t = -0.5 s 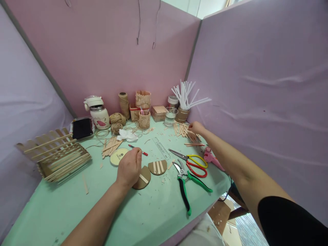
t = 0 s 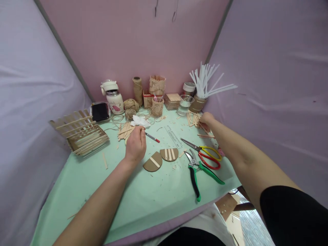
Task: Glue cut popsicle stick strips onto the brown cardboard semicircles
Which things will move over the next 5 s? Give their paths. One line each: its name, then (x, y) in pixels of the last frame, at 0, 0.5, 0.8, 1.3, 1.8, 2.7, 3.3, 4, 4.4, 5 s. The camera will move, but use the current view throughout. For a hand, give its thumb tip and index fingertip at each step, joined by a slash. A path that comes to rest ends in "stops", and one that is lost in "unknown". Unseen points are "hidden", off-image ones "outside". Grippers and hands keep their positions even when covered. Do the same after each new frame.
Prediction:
long wooden popsicle stick: hidden (204, 124) (198, 135) (135, 162) (154, 161) (155, 155) (157, 153) (159, 155) (155, 154) (154, 155)
left hand: (143, 130)/(146, 131) (146, 132)/(148, 131) (150, 134)/(152, 132) (159, 143)/(158, 146) (163, 144)/(160, 149) (162, 146)/(158, 151) (159, 146)/(158, 149) (161, 147)/(159, 153) stops
right hand: (198, 120)/(201, 119) (202, 119)/(204, 118) (196, 134)/(196, 132) (150, 155)/(147, 157) (164, 148)/(163, 145) (160, 151)/(159, 148) (160, 150)/(157, 153) (163, 149)/(162, 154) (161, 150)/(156, 151) (161, 150)/(157, 152)

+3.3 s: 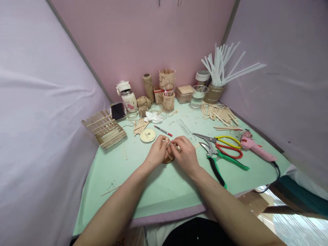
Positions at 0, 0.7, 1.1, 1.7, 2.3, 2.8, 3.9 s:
long wooden popsicle stick: (169, 146) (170, 148) (167, 147) (166, 148) (160, 154) (161, 153) (163, 136)
left hand: (171, 139)/(169, 142) (173, 140)/(171, 145) (172, 139)/(169, 144) (171, 141)/(168, 145) (173, 141)/(169, 144) (172, 141)/(170, 144) (161, 131)/(159, 131)
right hand: (172, 143)/(169, 145) (175, 142)/(174, 146) (172, 143)/(168, 144) (172, 143)/(168, 145) (186, 141)/(184, 148) (217, 131)/(221, 118) (169, 141)/(169, 142)

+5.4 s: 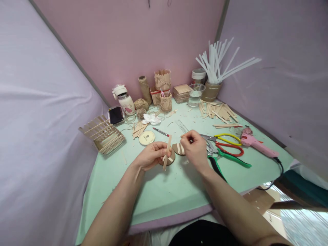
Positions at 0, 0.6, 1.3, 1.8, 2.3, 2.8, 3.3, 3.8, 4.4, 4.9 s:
long wooden popsicle stick: (167, 153) (164, 144) (163, 141) (166, 144) (166, 150) (166, 145) (162, 161) (167, 157) (169, 160) (173, 172)
short cut popsicle stick strip: hidden hidden hidden hidden hidden hidden (182, 149) (182, 181) (177, 173) (174, 159)
left hand: (169, 151)/(170, 154) (166, 141)/(166, 141) (161, 136)/(161, 135) (167, 139)/(167, 141) (165, 143)/(166, 141) (166, 139)/(165, 138) (167, 147)/(169, 148) (168, 143)/(168, 142) (172, 147)/(171, 145) (178, 155)/(177, 152)
right hand: (181, 138)/(181, 141) (190, 139)/(193, 123) (166, 151)/(165, 153) (168, 145)/(167, 149) (166, 148)/(167, 154) (168, 147)/(168, 148) (174, 145)/(169, 147) (179, 144)/(175, 144) (180, 169)/(182, 170) (179, 153)/(175, 155)

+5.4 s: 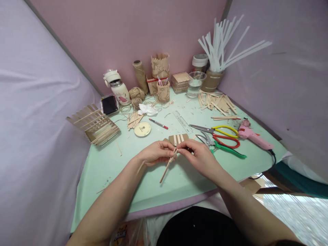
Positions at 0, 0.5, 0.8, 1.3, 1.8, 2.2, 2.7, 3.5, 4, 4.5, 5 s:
long wooden popsicle stick: (168, 166) (169, 166) (171, 163) (174, 162) (174, 155) (175, 152) (177, 151) (178, 145) (183, 153) (185, 151) (179, 133)
short cut popsicle stick strip: (174, 153) (174, 153) (173, 151) (175, 151) (173, 147) (172, 144) (174, 146) (175, 143) (175, 141) (175, 139) (175, 138)
left hand: (178, 155)/(175, 152) (177, 153)/(176, 150) (178, 151)/(176, 148) (180, 152)/(178, 149) (176, 147)/(174, 145) (176, 145)/(174, 145) (177, 146)/(176, 144) (174, 140)/(175, 139) (180, 154)/(184, 149) (179, 152)/(180, 155) (177, 140)/(175, 147)
right hand: (179, 149)/(177, 152) (177, 148)/(175, 148) (178, 147)/(175, 146) (180, 148)/(174, 148) (177, 148)/(175, 148) (174, 148)/(172, 154) (176, 150)/(176, 156) (181, 146)/(180, 149) (188, 149)/(190, 154) (187, 153)/(186, 144) (206, 162)/(221, 143)

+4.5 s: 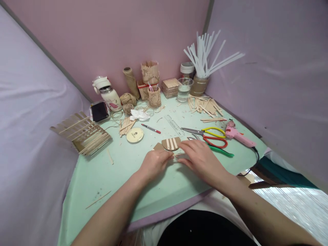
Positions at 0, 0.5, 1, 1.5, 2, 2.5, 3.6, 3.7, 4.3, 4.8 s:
green and black pruning shears: (212, 148) (203, 152) (203, 159) (187, 167) (185, 167) (188, 170) (203, 179) (203, 178) (202, 168) (184, 166)
long wooden popsicle stick: (178, 154) (171, 137) (172, 136) (171, 144) (173, 142) (177, 144) (186, 140) stops
short cut popsicle stick strip: (167, 144) (166, 142) (167, 142) (167, 148) (166, 150) (168, 153) (183, 164) (180, 160) (163, 142) (166, 142)
left hand: (172, 156)/(173, 159) (169, 144)/(168, 151) (170, 145)/(170, 151) (172, 148)/(171, 157) (171, 150)/(172, 154) (174, 154)/(173, 160) (188, 164)/(185, 169) (185, 160)/(183, 165) (165, 142)/(166, 143) (170, 144)/(170, 146)
right hand: (179, 157)/(178, 147) (198, 164)/(211, 144) (201, 166)/(197, 153) (191, 171)/(180, 166) (190, 173)/(180, 167) (193, 181)/(187, 176) (203, 191)/(200, 187) (204, 191)/(201, 186) (202, 178)/(198, 173) (184, 177)/(177, 157)

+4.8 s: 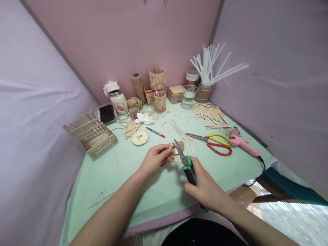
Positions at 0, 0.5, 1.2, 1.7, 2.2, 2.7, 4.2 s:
green and black pruning shears: (189, 171) (187, 170) (181, 167) (177, 166) (177, 165) (178, 166) (182, 170)
left hand: (175, 148)/(175, 150) (170, 143)/(172, 148) (170, 144)/(167, 148) (170, 146)/(169, 146) stops
right hand: (188, 182)/(182, 162) (185, 179)/(181, 160) (181, 176)/(178, 159) (176, 174)/(175, 159) (176, 174)/(174, 159) (176, 173)/(175, 161) (181, 178)/(179, 167)

